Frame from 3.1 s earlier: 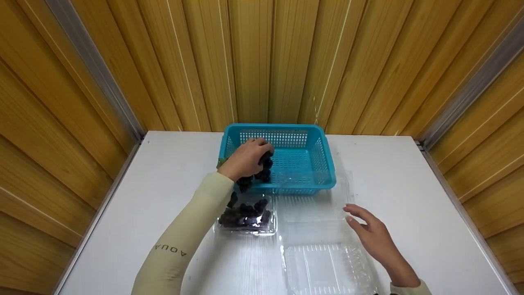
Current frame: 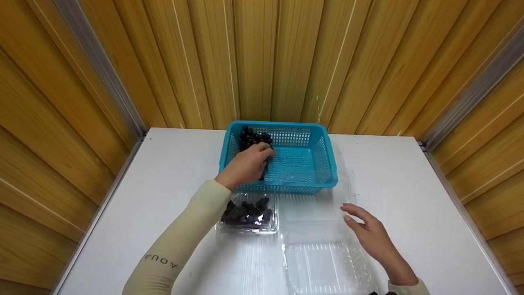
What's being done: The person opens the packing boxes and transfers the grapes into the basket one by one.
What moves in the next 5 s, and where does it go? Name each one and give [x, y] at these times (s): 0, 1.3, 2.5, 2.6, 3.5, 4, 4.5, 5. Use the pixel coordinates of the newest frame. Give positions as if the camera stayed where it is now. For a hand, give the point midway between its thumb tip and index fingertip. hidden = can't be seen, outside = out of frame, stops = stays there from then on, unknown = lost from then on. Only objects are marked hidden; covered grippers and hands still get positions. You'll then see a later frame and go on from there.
left hand: [275, 162] [268, 186] [270, 186] [271, 186] [266, 195] [266, 199] [268, 205] [268, 210]
right hand: [346, 213] [344, 214] [337, 210] [336, 210] [322, 210] [317, 209] [313, 210] [309, 210]

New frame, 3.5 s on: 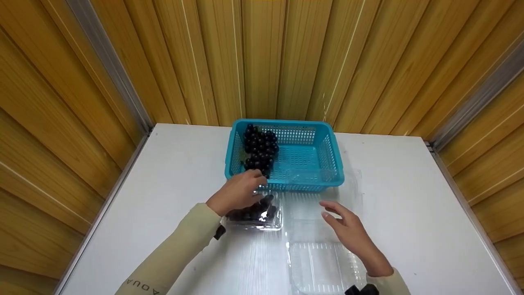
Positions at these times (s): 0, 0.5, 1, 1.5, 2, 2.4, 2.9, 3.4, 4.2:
left hand: [270, 194] [270, 198] [272, 204] [272, 209] [272, 212] stops
right hand: [325, 210] [321, 210] [317, 210] [312, 210] [306, 211] [302, 213] [298, 214] stops

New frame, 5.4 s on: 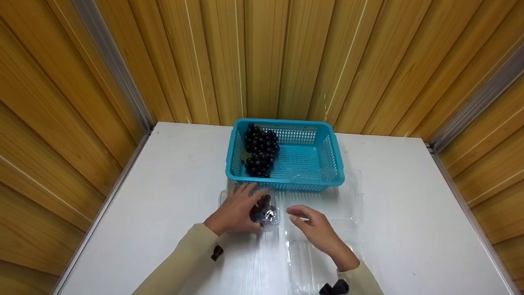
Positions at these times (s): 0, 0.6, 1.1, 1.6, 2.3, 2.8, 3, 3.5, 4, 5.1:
dark purple grape bunch: [260, 211] [263, 211] [264, 211] [264, 211] [263, 211] [263, 211] [262, 211] [262, 212] [258, 221] [256, 222]
left hand: [271, 211] [273, 209] [273, 209] [271, 210] [271, 209] [271, 209] [271, 209] [268, 207] [262, 202] [266, 199]
right hand: [293, 215] [289, 217] [285, 216] stops

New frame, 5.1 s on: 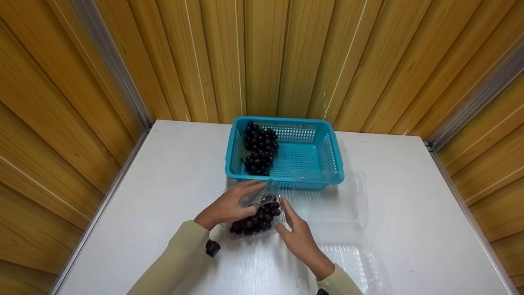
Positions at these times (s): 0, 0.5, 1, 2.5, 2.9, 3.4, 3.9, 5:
dark purple grape bunch: [255, 220] [254, 219] [254, 222] [251, 226] [250, 226] [250, 226] [250, 226] [250, 242]
left hand: [265, 197] [268, 196] [268, 197] [276, 199] [275, 191] [277, 179] [276, 172] [278, 174]
right hand: [283, 211] [285, 213] [284, 213] [285, 212] [280, 217] [276, 224] stops

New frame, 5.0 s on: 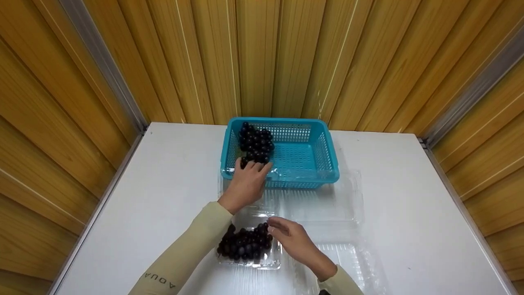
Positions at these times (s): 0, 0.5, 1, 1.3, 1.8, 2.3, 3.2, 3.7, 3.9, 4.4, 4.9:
dark purple grape bunch: [245, 243] [247, 248] [247, 248] [247, 248] [247, 248] [247, 248] [257, 246] [258, 243] [258, 241] [254, 230] [259, 215]
left hand: [273, 175] [273, 178] [271, 190] [266, 203] [257, 246] [257, 255] [261, 251] [263, 248] [263, 247] [262, 233] [267, 214]
right hand: [271, 225] [272, 225] [272, 226] [273, 225] [272, 225] [273, 225] [276, 224] [275, 223] [275, 224] [278, 217] [289, 208]

